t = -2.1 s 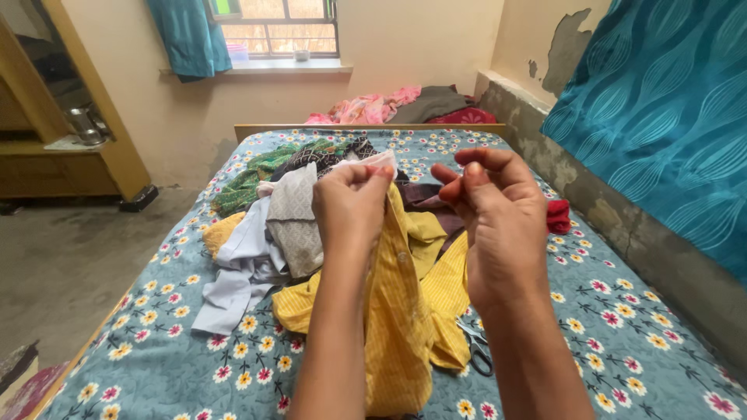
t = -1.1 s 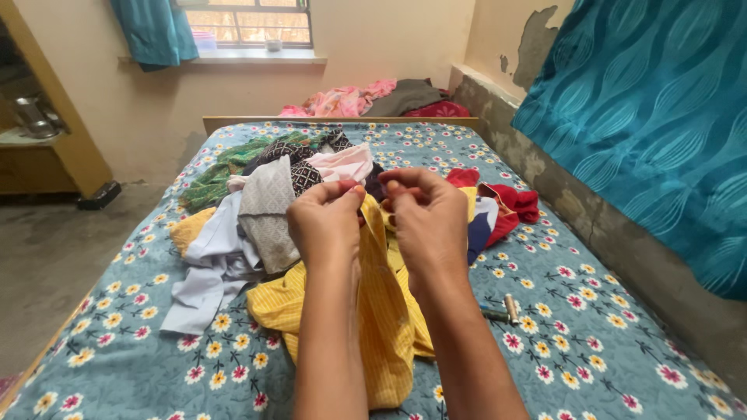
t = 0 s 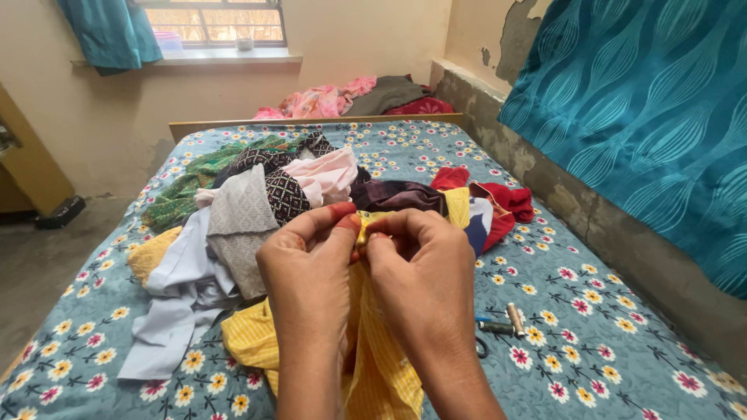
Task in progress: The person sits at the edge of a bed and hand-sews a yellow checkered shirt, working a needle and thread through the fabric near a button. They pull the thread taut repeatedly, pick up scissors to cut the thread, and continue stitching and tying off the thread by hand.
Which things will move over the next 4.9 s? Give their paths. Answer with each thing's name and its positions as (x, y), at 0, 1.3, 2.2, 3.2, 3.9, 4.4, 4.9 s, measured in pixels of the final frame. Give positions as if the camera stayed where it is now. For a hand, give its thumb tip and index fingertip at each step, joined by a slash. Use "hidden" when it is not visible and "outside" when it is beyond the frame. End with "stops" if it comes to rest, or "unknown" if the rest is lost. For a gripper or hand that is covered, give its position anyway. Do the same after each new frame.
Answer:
left hand: (353, 215)/(355, 207) (354, 216)/(351, 211) (349, 217)/(352, 213) (350, 218)/(349, 216) (361, 229)/(363, 219) (361, 231)/(364, 219) (364, 230)/(367, 226)
right hand: (379, 236)/(372, 232) (377, 235)/(373, 227) (368, 232)/(361, 231) (375, 228)/(369, 218) (378, 233)/(372, 227) (382, 235)/(378, 236) (382, 230)/(379, 226)

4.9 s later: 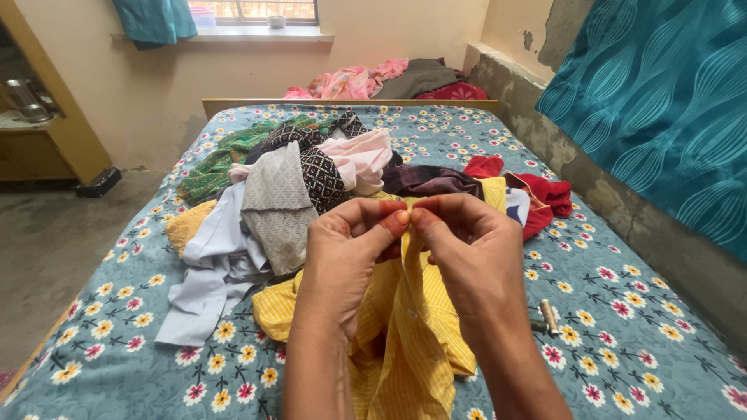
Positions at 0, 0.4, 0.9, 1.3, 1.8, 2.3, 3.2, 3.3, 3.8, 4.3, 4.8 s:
yellow checkered shirt: (406, 327) (396, 334) (389, 332) (394, 326) (377, 333) (378, 325) stops
sewing needle with thread: hidden hidden hidden (412, 196) (376, 216) (369, 217) hidden hidden hidden (385, 224) (394, 219)
left hand: (401, 213)/(403, 210) (394, 231)/(400, 220) (395, 222)/(403, 208) (380, 221)/(382, 204) (352, 209)/(348, 207) (357, 207)/(362, 208) (349, 207)/(352, 200) (346, 210)/(352, 198) (373, 224)/(374, 216) (362, 218)/(354, 217) (371, 218)/(368, 209)
right hand: (420, 215)/(416, 211) (399, 224)/(399, 217) (404, 220)/(399, 203) (423, 194)/(417, 198) (392, 208)/(384, 210) (382, 216)/(378, 206) (387, 222)/(382, 217) (391, 223)/(382, 216) (401, 223)/(396, 223) (397, 218)/(391, 223) (405, 212)/(398, 213)

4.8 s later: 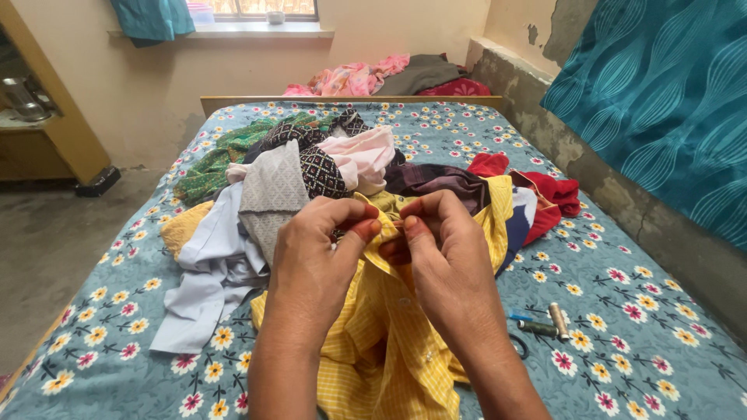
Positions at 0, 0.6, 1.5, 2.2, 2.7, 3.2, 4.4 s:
sewing needle with thread: (398, 222) (403, 225) (371, 228) (388, 217) (390, 223) hidden hidden
left hand: (373, 221)/(370, 211) (364, 207)/(355, 213) (335, 204)/(341, 201) (362, 209)/(359, 201) (369, 206)/(370, 199) (369, 206)/(378, 206) (375, 212)/(373, 201)
right hand: (409, 214)/(402, 214) (415, 216)/(407, 214) (384, 224)/(377, 220) (398, 219)/(386, 217) (396, 225)/(399, 217) (391, 215)/(385, 202) (400, 211)/(396, 214)

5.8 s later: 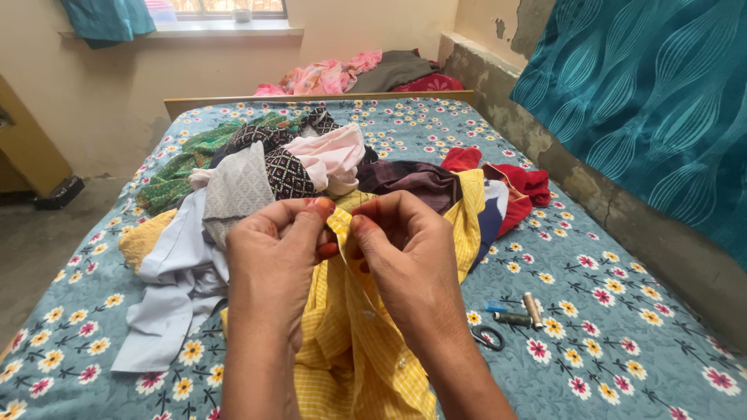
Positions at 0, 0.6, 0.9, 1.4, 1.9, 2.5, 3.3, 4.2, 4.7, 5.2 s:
yellow checkered shirt: (354, 333) (346, 335) (348, 337) (354, 334) (357, 332) (360, 331) (364, 330) (373, 334) (361, 330) (364, 324)
sewing needle with thread: hidden hidden hidden (345, 218) (379, 202) (418, 185) (442, 172) hidden hidden (451, 170)
left hand: (325, 201)/(332, 207) (326, 207)/(334, 207) (330, 209)/(340, 210) (351, 233)/(359, 213) (345, 222)/(346, 211) (328, 215)/(330, 218) (336, 224)/(326, 219) (358, 228)/(371, 218) (322, 232)/(316, 224) (311, 223)/(308, 219)
right hand: (359, 217)/(356, 221) (344, 233)/(351, 219) (350, 222)/(356, 214) (357, 210)/(354, 218) (359, 208)/(358, 213) (413, 191)/(421, 165) (444, 179)/(443, 149) (370, 211)/(356, 178) (420, 186)/(410, 185) (449, 174)/(442, 174)

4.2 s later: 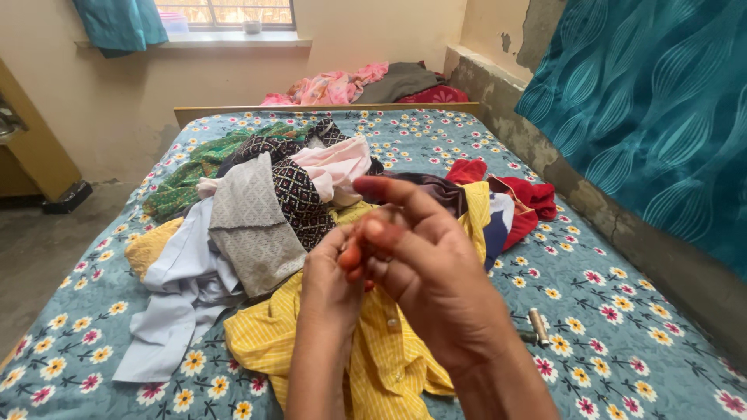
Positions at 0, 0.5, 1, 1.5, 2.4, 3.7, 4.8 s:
yellow checkered shirt: (376, 348) (364, 342) (367, 336) (367, 338) (362, 335) (361, 337) (367, 337)
sewing needle with thread: hidden hidden (457, 185) (382, 228) hidden hidden hidden
left hand: (363, 240)/(376, 230) (327, 243)/(321, 234) (316, 234)/(313, 230) (347, 229)/(342, 210) (356, 238)/(352, 210) (349, 232)/(343, 214) (358, 234)/(354, 215)
right hand: (377, 225)/(363, 191) (426, 200)/(416, 199) (456, 189)/(448, 188) (392, 228)/(383, 222) (381, 231)/(380, 236) (383, 244)/(371, 232) (385, 243)/(376, 238)

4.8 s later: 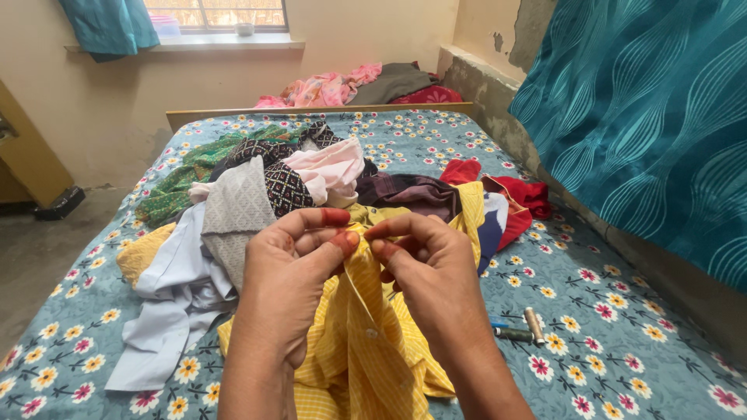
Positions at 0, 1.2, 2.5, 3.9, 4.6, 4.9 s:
left hand: (352, 237)/(348, 218) (367, 239)/(375, 246) (350, 227)/(350, 235) (356, 234)/(372, 235) (354, 235)/(366, 239) (357, 235)/(365, 242)
right hand: (379, 246)/(370, 241) (382, 224)/(379, 229) (379, 237)/(371, 221) (391, 240)/(383, 231) (386, 238)/(376, 232) (388, 240)/(381, 227)

